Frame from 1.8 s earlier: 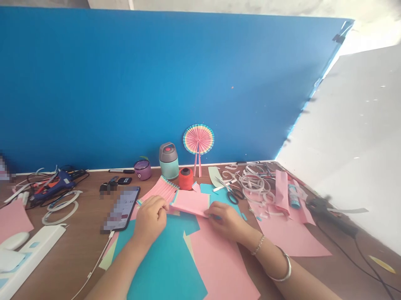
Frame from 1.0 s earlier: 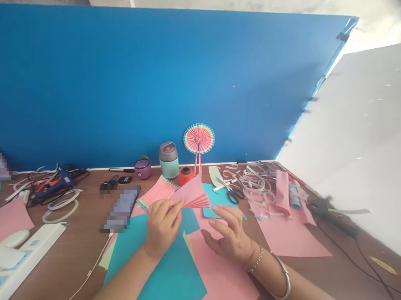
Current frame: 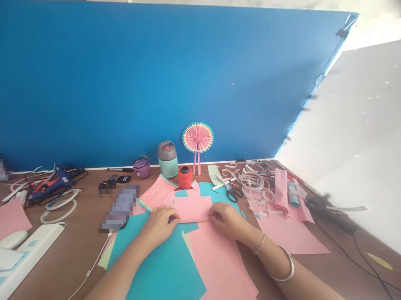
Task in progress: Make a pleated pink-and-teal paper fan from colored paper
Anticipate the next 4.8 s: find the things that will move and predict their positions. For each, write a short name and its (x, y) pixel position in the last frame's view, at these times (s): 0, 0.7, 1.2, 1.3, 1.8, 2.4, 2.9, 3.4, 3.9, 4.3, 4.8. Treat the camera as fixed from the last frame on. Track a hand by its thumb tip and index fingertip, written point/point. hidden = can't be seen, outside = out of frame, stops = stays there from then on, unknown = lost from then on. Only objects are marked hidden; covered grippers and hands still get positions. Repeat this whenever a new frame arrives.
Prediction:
pink paper strip with teal edge, being pleated: (193, 209) (193, 208) (193, 208) (193, 206) (193, 209) (185, 201) (187, 199) (192, 211) stops
left hand: (177, 219)/(180, 224) (175, 215)/(178, 219) (175, 217)/(191, 213) (177, 219)/(197, 218) (166, 219)/(181, 224) (189, 215)/(192, 214) (180, 210)/(189, 199) (177, 221)/(186, 222) (174, 219)/(177, 227) (175, 218)/(178, 225) (174, 215)/(177, 221)
right hand: (216, 216)/(211, 221) (215, 213)/(213, 218) (215, 214)/(205, 212) (212, 216)/(199, 215) (220, 218)/(214, 224) (208, 217)/(201, 215) (208, 218)/(199, 213) (211, 220)/(207, 226) (217, 221)/(213, 224) (214, 216)/(212, 221) (210, 210)/(216, 217)

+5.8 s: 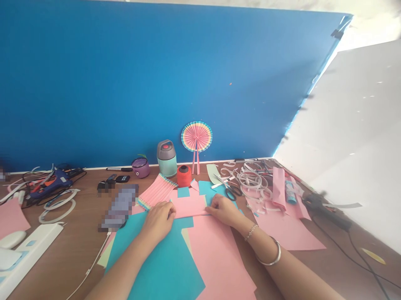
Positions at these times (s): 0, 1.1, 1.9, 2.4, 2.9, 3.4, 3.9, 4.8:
pink paper strip with teal edge, being pleated: (190, 207) (190, 205) (188, 207) (183, 195) (189, 204) (192, 210) stops
left hand: (171, 213)/(174, 216) (179, 215)/(195, 215) (161, 213)/(173, 217) (189, 211)/(192, 210) (181, 210)/(191, 203) (185, 217)/(190, 219) (173, 217)/(176, 223) (172, 212)/(175, 214)
right hand: (208, 208)/(215, 212) (206, 217)/(199, 218) (215, 213)/(210, 218) (202, 216)/(196, 216) (205, 215)/(195, 209) (209, 215)/(206, 222) (216, 216)/(212, 220) (213, 210)/(211, 214)

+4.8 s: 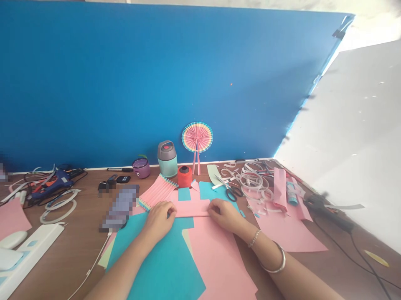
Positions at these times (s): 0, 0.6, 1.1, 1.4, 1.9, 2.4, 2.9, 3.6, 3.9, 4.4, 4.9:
pink paper strip with teal edge, being pleated: (192, 208) (192, 208) (192, 207) (192, 208) (187, 199) (177, 191) (192, 211) (191, 210) stops
left hand: (173, 212)/(176, 215) (172, 213)/(179, 212) (176, 217)/(195, 216) (168, 214)/(182, 219) (169, 212)/(177, 214) (177, 204)/(182, 207) (182, 217)/(190, 218) (175, 215)/(179, 220) (174, 213)/(177, 217) (173, 211)/(176, 214) (175, 213)/(190, 211)
right hand: (213, 211)/(212, 215) (214, 211)/(211, 214) (207, 216)/(197, 216) (216, 215)/(208, 220) (210, 210)/(204, 211) (205, 218)/(195, 212) (207, 214)/(202, 219) (214, 211)/(208, 213) (213, 209)/(209, 214) (213, 208)/(210, 211) (212, 210)/(201, 208)

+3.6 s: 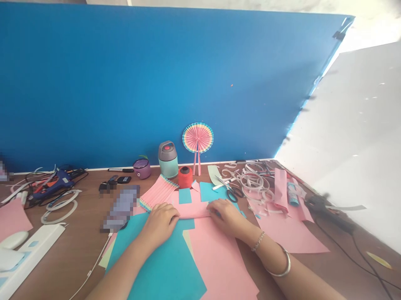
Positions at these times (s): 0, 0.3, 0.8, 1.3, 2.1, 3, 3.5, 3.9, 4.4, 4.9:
pink paper strip with teal edge, being pleated: (192, 211) (192, 211) (192, 209) (193, 209) (190, 205) (192, 196) (194, 213) (194, 214) stops
left hand: (176, 216)/(180, 221) (174, 214)/(178, 218) (174, 211)/(177, 214) (176, 214)/(191, 212) (164, 210)/(178, 203) (179, 207)/(184, 204) (187, 217)/(190, 220) (181, 217)/(182, 223) (183, 220)/(185, 226) (179, 221)/(182, 228)
right hand: (215, 212)/(209, 214) (214, 210)/(210, 215) (214, 209)/(211, 212) (213, 211)/(202, 209) (211, 211)/(204, 214) (207, 220)/(196, 216) (212, 217)/(207, 221) (213, 215)/(211, 221) (213, 220)/(208, 223) (223, 219)/(214, 221)

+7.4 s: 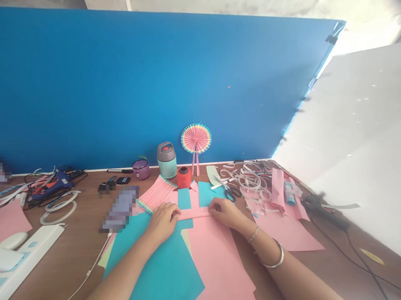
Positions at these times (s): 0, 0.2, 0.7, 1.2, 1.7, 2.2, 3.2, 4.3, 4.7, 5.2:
pink paper strip with teal edge, being pleated: (193, 213) (193, 213) (194, 213) (195, 216) (194, 216) (194, 216) (193, 216) (178, 201) (185, 200) (195, 214)
small teal paper sheet: (216, 194) (216, 194) (216, 194) (216, 194) (216, 194) (216, 194) (216, 194) (208, 199) (208, 196) (209, 195)
left hand: (176, 215)/(180, 217) (176, 215)/(184, 214) (185, 217)/(190, 216) (188, 221)/(189, 227) (180, 217)/(183, 221) (181, 219)/(199, 218) (168, 220)/(178, 228) (182, 204)/(185, 210) (176, 207)/(182, 203) (184, 219)/(191, 217)
right hand: (214, 211)/(211, 212) (213, 210)/(211, 213) (214, 211)/(209, 214) (210, 216)/(208, 222) (213, 213)/(208, 218) (211, 211)/(208, 215) (217, 216)/(216, 224) (202, 222)/(194, 210) (211, 212)/(202, 197) (207, 214)/(203, 219)

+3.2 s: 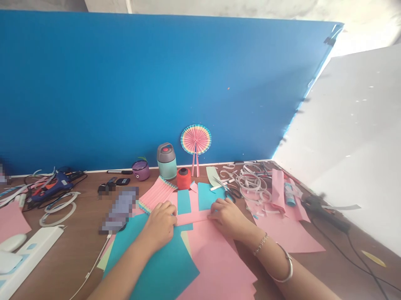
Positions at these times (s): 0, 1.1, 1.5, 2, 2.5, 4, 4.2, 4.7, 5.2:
pink paper strip with teal edge, being pleated: (192, 217) (177, 202) (185, 202) (194, 215) stops
small teal paper sheet: (215, 196) (208, 200) (208, 197) stops
left hand: (168, 222)/(177, 230) (181, 206)/(184, 212) (175, 208)/(182, 205) (184, 221)/(190, 219) (184, 223)/(190, 225) (173, 216)/(178, 219) (173, 216)/(178, 219) (176, 217)/(190, 216) (180, 220)/(192, 218)
right hand: (217, 217)/(215, 226) (202, 224)/(194, 211) (211, 213)/(202, 198) (207, 216)/(202, 221) (207, 220)/(200, 222) (213, 210)/(210, 215) (213, 211)/(211, 216) (214, 215)/(200, 215) (212, 218)/(201, 219)

